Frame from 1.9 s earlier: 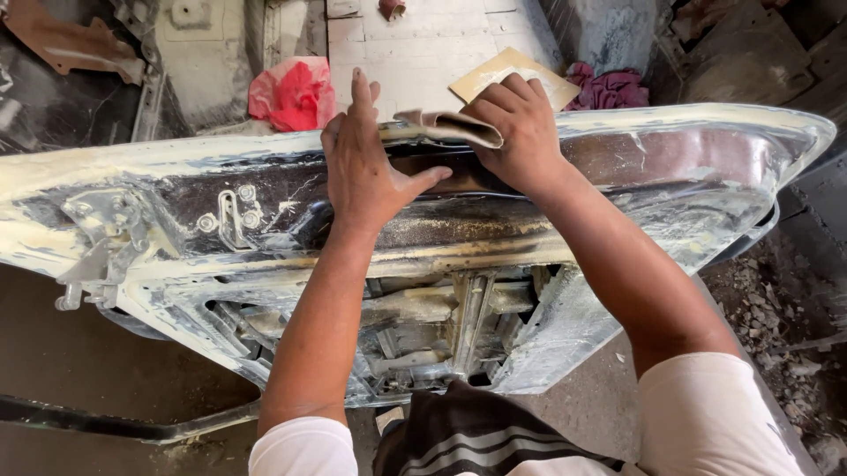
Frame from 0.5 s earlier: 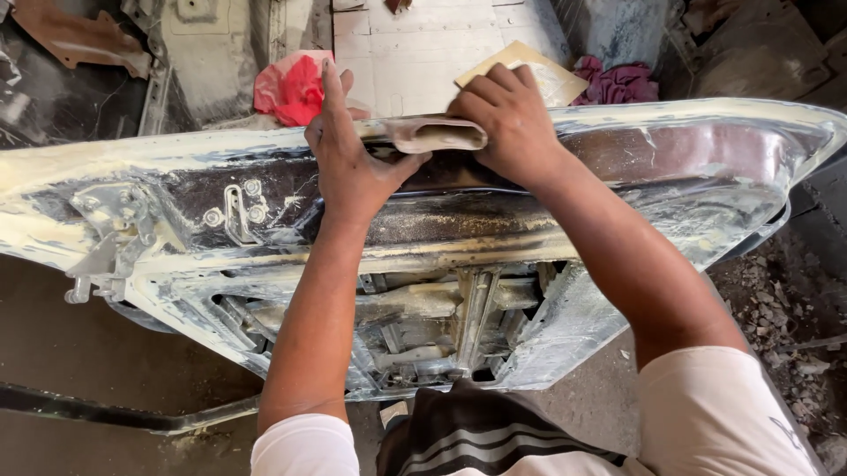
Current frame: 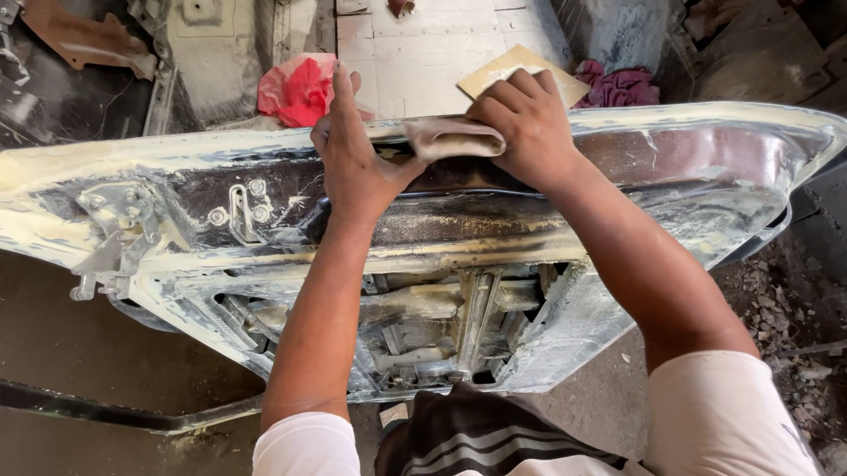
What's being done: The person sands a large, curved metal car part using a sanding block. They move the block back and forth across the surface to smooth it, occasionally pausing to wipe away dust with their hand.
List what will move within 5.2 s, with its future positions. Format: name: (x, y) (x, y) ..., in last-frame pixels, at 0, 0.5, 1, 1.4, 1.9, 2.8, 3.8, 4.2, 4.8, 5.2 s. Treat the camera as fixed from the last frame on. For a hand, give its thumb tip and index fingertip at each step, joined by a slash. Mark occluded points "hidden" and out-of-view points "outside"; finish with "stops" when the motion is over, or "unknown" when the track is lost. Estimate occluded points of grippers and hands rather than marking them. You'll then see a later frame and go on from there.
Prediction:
folded reddish-brown sandpaper: (458, 138) (424, 138) (435, 135) (440, 130) (465, 131) (445, 139) (618, 66) (557, 82) (405, 95) (469, 126)
left hand: (433, 158)/(340, 73) (436, 156)/(341, 76) (439, 155)/(336, 74) (432, 160)/(336, 74) (429, 157)/(336, 73) (436, 156)/(337, 77) (546, 132)/(507, 74) (442, 125)/(398, 7) (404, 114)/(404, 98) (451, 145)/(459, 136)
right hand: (467, 132)/(477, 118) (459, 124)/(450, 117) (446, 125)/(463, 118) (473, 121)/(458, 114) (477, 129)/(481, 116) (459, 126)/(466, 120) (595, 98)/(602, 78) (558, 98)/(563, 67) (609, 98)/(611, 83) (603, 100)/(600, 103)

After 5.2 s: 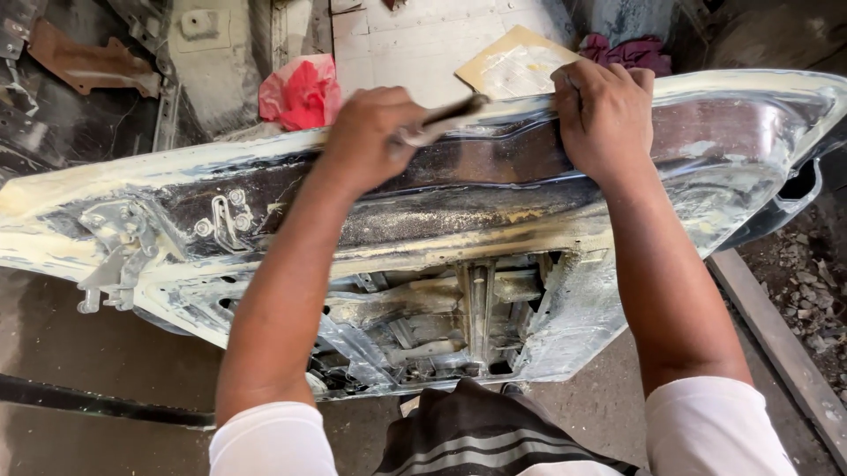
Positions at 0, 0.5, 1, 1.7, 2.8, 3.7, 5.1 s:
folded reddish-brown sandpaper: (437, 122) (430, 154) (382, 140) (404, 154) (400, 165) (373, 144) (450, 162)
left hand: (422, 142)/(427, 133) (415, 158)/(419, 132) (376, 148)/(376, 126) (394, 161)/(397, 141) (376, 161)/(392, 145) (389, 145)/(371, 130) (431, 139)/(425, 134)

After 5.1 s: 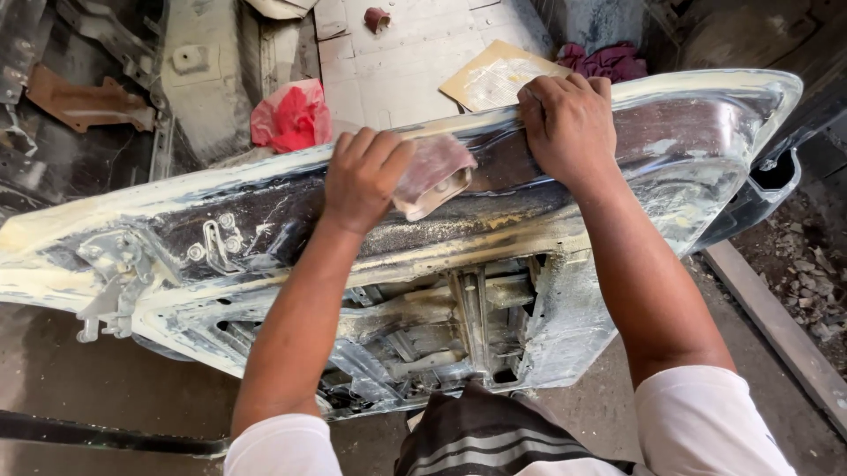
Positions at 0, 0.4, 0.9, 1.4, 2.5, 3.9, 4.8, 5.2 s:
folded reddish-brown sandpaper: (431, 173) (436, 178) (450, 171) (482, 164) (252, 132) (295, 130) (385, 141) (360, 139)
left hand: (412, 153)/(405, 148) (411, 151)/(401, 160) (429, 143)/(413, 149) (450, 138)/(443, 147) (275, 151)/(260, 128) (303, 149)/(287, 138) (393, 136)/(369, 146) (371, 137)/(353, 150)
right hand: (526, 94)/(533, 99) (525, 97)/(532, 103) (525, 97)/(532, 103) (524, 98)/(530, 103) (385, 154)/(397, 146) (386, 183)/(398, 157) (422, 156)/(453, 112) (425, 160)/(461, 99)

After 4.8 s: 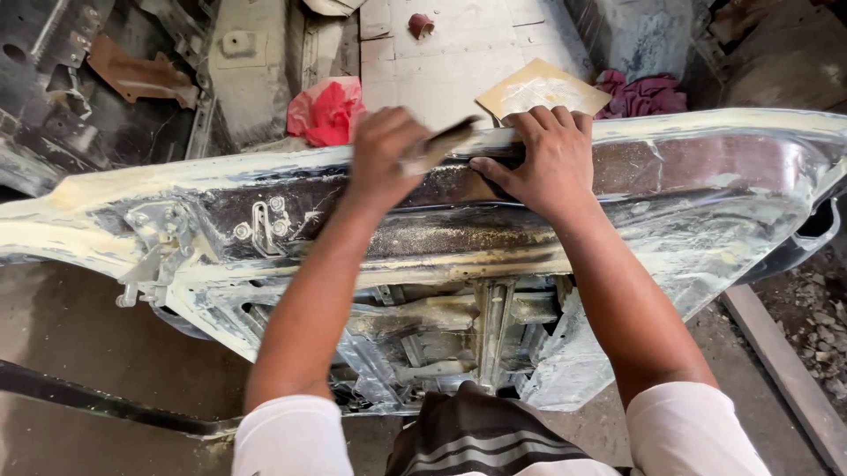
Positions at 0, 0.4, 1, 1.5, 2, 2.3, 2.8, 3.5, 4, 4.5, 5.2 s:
folded reddish-brown sandpaper: (439, 144) (415, 140) (450, 168) (425, 182) (383, 183) (441, 179) (442, 178) (398, 185) (429, 171) (430, 181) (385, 178)
left hand: (449, 141)/(423, 147) (427, 139)/(407, 150) (452, 161)/(433, 150) (414, 171)/(412, 158) (400, 181)/(381, 161) (430, 176)/(431, 156) (413, 169)/(421, 157) (397, 183)/(397, 166) (429, 175)/(424, 154) (412, 171)/(425, 165) (392, 183)/(386, 166)

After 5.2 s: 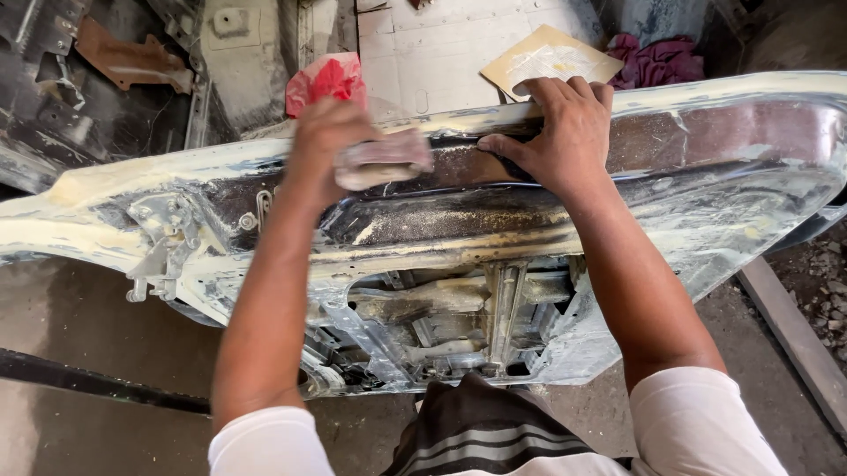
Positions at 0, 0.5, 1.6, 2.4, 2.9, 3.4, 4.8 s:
folded reddish-brown sandpaper: (383, 159) (430, 159) (376, 162) (425, 135) (456, 152) (444, 153) (265, 140)
left hand: (390, 164)/(383, 146) (415, 150)/(429, 140) (389, 186)/(389, 140) (402, 144)/(428, 129) (443, 164)/(456, 138) (414, 138)/(440, 130) (296, 140)/(279, 119)
right hand: (481, 148)/(523, 92) (481, 149)/(523, 93) (485, 145)/(525, 95) (486, 148)/(523, 92) (497, 142)/(524, 92) (487, 149)/(523, 94) (433, 184)/(447, 121)

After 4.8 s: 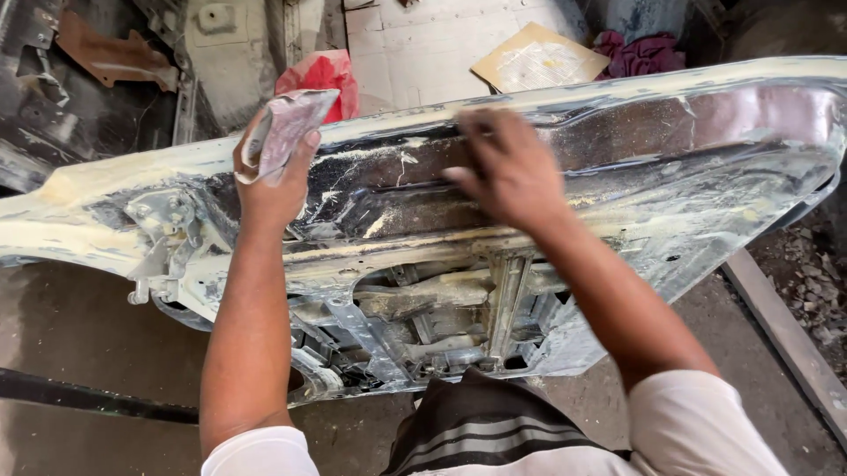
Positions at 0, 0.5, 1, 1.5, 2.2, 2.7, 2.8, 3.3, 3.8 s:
folded reddish-brown sandpaper: (285, 134) (319, 145) (336, 140) (325, 140) (464, 123) (443, 115) (393, 112) (419, 121) (387, 122)
left hand: (315, 133)/(298, 113) (345, 142)/(332, 122) (365, 136)/(352, 118) (352, 132)/(346, 126) (443, 120)/(440, 117) (438, 119)/(415, 128) (407, 123)/(383, 130) (438, 125)/(396, 136) (398, 121)/(363, 133)
right hand: (447, 176)/(460, 115) (416, 208)/(429, 148) (401, 205)/(410, 135) (563, 157)/(584, 134) (501, 124)/(545, 95) (503, 126)/(543, 99) (502, 126)/(542, 99) (495, 141)/(544, 98) (497, 139)/(543, 96)

